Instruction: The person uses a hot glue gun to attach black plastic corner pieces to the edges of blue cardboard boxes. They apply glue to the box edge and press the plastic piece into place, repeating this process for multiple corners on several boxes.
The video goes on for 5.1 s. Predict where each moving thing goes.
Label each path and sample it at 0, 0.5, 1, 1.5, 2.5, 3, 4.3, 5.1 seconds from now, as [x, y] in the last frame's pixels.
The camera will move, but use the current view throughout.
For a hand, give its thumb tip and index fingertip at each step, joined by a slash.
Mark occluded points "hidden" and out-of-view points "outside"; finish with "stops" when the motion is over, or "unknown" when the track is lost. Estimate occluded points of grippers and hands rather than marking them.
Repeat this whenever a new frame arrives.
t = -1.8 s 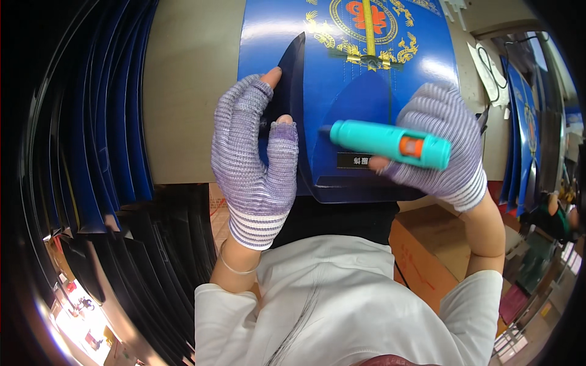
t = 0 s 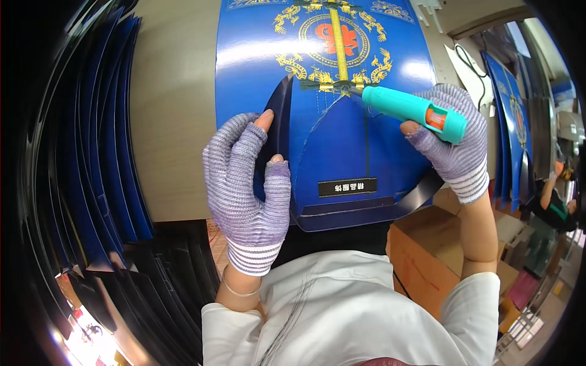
teal hot glue gun: [414, 112] [409, 115] [419, 109] [409, 106] [432, 118] [415, 118] [412, 112] [431, 145]
right hand: [387, 138]/[411, 119] [383, 135]/[415, 119] [398, 129]/[421, 116] [387, 130]/[404, 106] [411, 139]/[431, 111] [403, 139]/[420, 115] [399, 131]/[420, 111] [415, 164]/[444, 148]

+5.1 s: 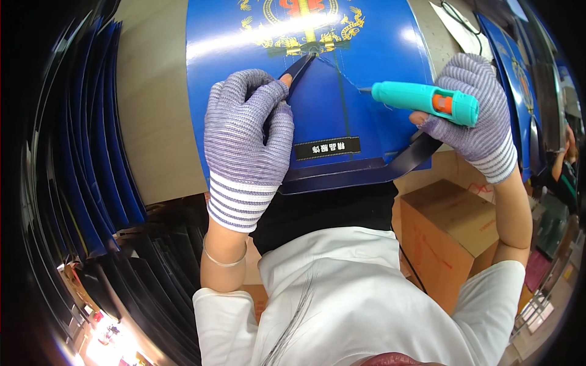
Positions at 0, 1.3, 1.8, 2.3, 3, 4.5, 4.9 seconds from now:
teal hot glue gun: [424, 100] [379, 20] [417, 39] [422, 71] [414, 58] [440, 96] [436, 95]
dark collar strip with tan backing: [332, 178] [321, 185] [321, 185] [321, 185] [321, 185] [338, 178] [338, 176]
translucent glue stick: hidden outside [555, 94] [568, 138] [532, 102] [527, 88] [526, 95]
left hand: [276, 105]/[283, 83] [404, 92]/[405, 61] [429, 123]/[424, 84] [429, 143]/[431, 105] [431, 136]/[430, 101] [277, 138]/[280, 110] [276, 136]/[279, 108]
right hand: [408, 123]/[439, 103] outside [506, 67]/[493, 39] [509, 102]/[489, 70] [502, 90]/[492, 69] [435, 124]/[445, 92] [425, 121]/[446, 88]

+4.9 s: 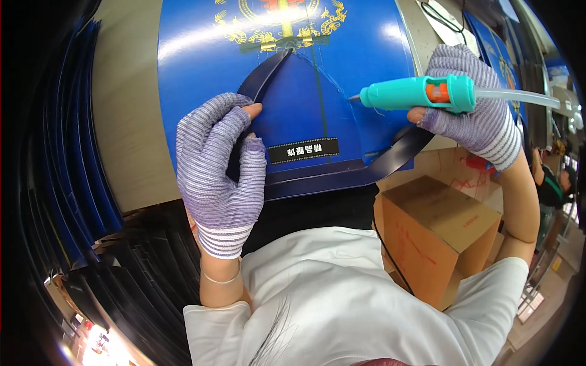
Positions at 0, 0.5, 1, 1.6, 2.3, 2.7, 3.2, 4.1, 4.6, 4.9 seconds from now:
teal hot glue gun: [418, 94] [424, 106] [424, 107] [418, 120] [467, 47] [474, 56] stops
dark collar strip with tan backing: [313, 180] [333, 164] [333, 164] [333, 164] [333, 164] [333, 164] [317, 164] stops
translucent glue stick: [517, 95] [523, 99] [520, 87] [495, 74] [505, 81] [513, 90] stops
left hand: [249, 139]/[251, 110] [312, 181]/[277, 137] [318, 196]/[311, 166] [312, 192]/[307, 164] [309, 176]/[301, 162] [310, 175]/[308, 159] [254, 124]/[254, 95] [253, 109]/[254, 81] [263, 89]/[265, 69] [268, 85]/[268, 66]
right hand: [405, 121]/[429, 87] [420, 143]/[429, 94] [423, 146]/[430, 102] [418, 154]/[419, 114] [452, 46]/[450, 52] [423, 162]/[425, 148] [368, 113]/[374, 74] [356, 83]/[354, 63] [322, 64]/[319, 50] [322, 63]/[319, 46]

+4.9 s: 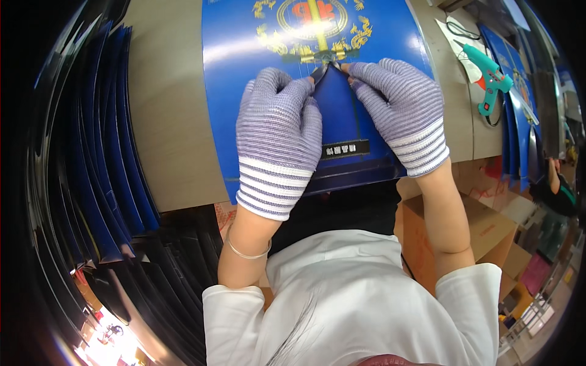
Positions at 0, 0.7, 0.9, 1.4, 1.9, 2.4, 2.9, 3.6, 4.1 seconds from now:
teal hot glue gun: [489, 72] [489, 72] [489, 72] [489, 72] [489, 72] [489, 72] [489, 72] [522, 102] [437, 115]
dark collar strip with tan backing: [350, 176] [353, 183] [353, 181] [350, 184] [349, 182] [353, 178] [350, 180] [348, 180] [335, 191]
translucent glue stick: [525, 105] [525, 105] [525, 105] [525, 105] [525, 105] [525, 105] [525, 105] [519, 85] [512, 63]
left hand: [307, 103]/[307, 85] [313, 114]/[324, 79] [316, 116]/[323, 81] [309, 110]/[313, 84] [311, 118]/[308, 92] [313, 135]/[313, 119] [306, 140]/[308, 120] [308, 126]/[311, 110] [325, 131]/[317, 112]
right hand: [355, 84]/[352, 68] [355, 94]/[345, 74] [353, 92]/[344, 73] [366, 85]/[358, 68] [393, 91]/[386, 76] [392, 131]/[388, 110] [506, 125]/[503, 116] [514, 130]/[511, 100] [439, 151]/[449, 112]

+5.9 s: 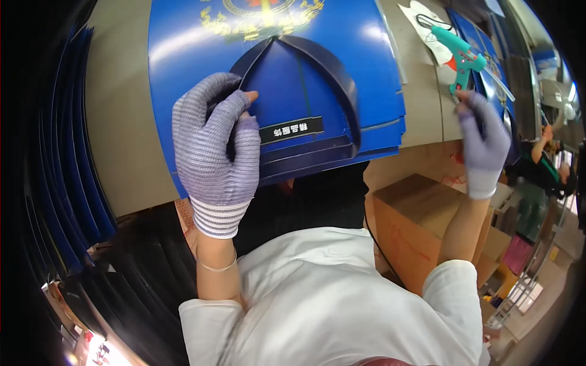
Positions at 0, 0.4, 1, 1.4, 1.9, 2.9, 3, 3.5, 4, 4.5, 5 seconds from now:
teal hot glue gun: [461, 53] [461, 53] [461, 53] [461, 53] [461, 53] [461, 53] [461, 53] [461, 53] [461, 53] [450, 46] [459, 141]
blue cardboard sheet with gold emblem: [275, 53] [275, 53] [275, 53] [275, 53] [278, 33] [487, 197] [470, 181] [502, 95] [481, 90] [496, 87] [496, 87]
dark collar strip with tan backing: [302, 159] [306, 157] [308, 158] [303, 157] [301, 154] hidden hidden [490, 40] [467, 40] [481, 36] [481, 36]
translucent glue stick: [500, 83] [500, 83] [500, 83] [500, 83] [500, 83] [500, 83] [500, 83] [500, 83] [500, 83] [490, 77] [513, 207]
dark collar strip with tan backing: hidden hidden hidden hidden hidden hidden hidden hidden outside outside [287, 90]
left hand: [241, 117]/[246, 95] [246, 115]/[256, 93] [256, 118]/[255, 91] [249, 100]/[248, 67] [196, 112]/[194, 91] [474, 189]/[486, 178] [500, 172]/[528, 158] outside outside outside [224, 146]/[224, 118]
right hand: [456, 108]/[461, 91] [365, 131]/[361, 103] [354, 113]/[351, 88] [336, 87]/[329, 63] [369, 62]/[380, 49] [523, 214]/[530, 193] [529, 205]/[535, 191] [533, 161]/[527, 159] [519, 163]/[522, 154] [432, 55]/[438, 48] [428, 139]/[430, 124]

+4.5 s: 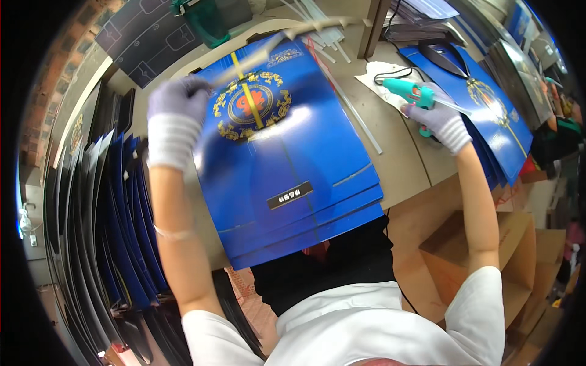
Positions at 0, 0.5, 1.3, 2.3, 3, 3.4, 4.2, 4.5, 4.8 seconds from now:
teal hot glue gun: [412, 94] [397, 200] [316, 241] [357, 212] [356, 210] [383, 195] [427, 111] [422, 119] [422, 119]
translucent glue stick: [452, 105] [444, 243] [351, 281] [388, 256] [393, 244] [422, 230] [464, 123] [450, 143] [450, 143]
dark collar strip with tan backing: [243, 64] [286, 192] [288, 188] [289, 189] [290, 190] [290, 189] [293, 221] [289, 201] [293, 212]
left hand: [203, 91]/[202, 86] [253, 233]/[249, 217] [252, 224]/[251, 207] [250, 228]/[250, 210] [248, 228]/[247, 213] [249, 230]/[246, 215] [230, 249]/[234, 240] [237, 228]/[223, 198] [251, 240]/[247, 221]
right hand: [403, 110]/[411, 96] [387, 203]/[396, 185] [308, 249]/[322, 233] [339, 223]/[359, 206] [339, 221]/[361, 201] [362, 207]/[386, 198] [428, 126]/[436, 121] [381, 200]/[386, 179] [355, 194]/[338, 184]

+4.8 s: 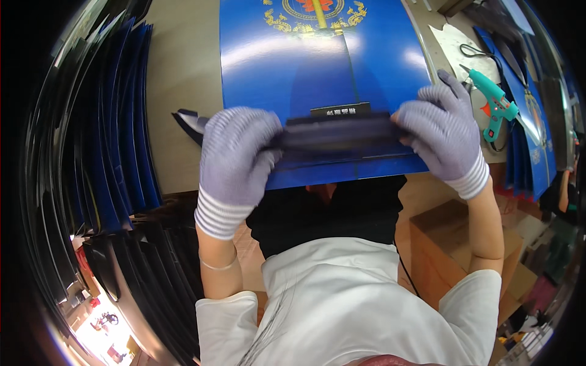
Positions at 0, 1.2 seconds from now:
dark collar strip with tan backing: [337, 132] [344, 144]
left hand: [271, 154]/[276, 127] [305, 167]/[307, 155]

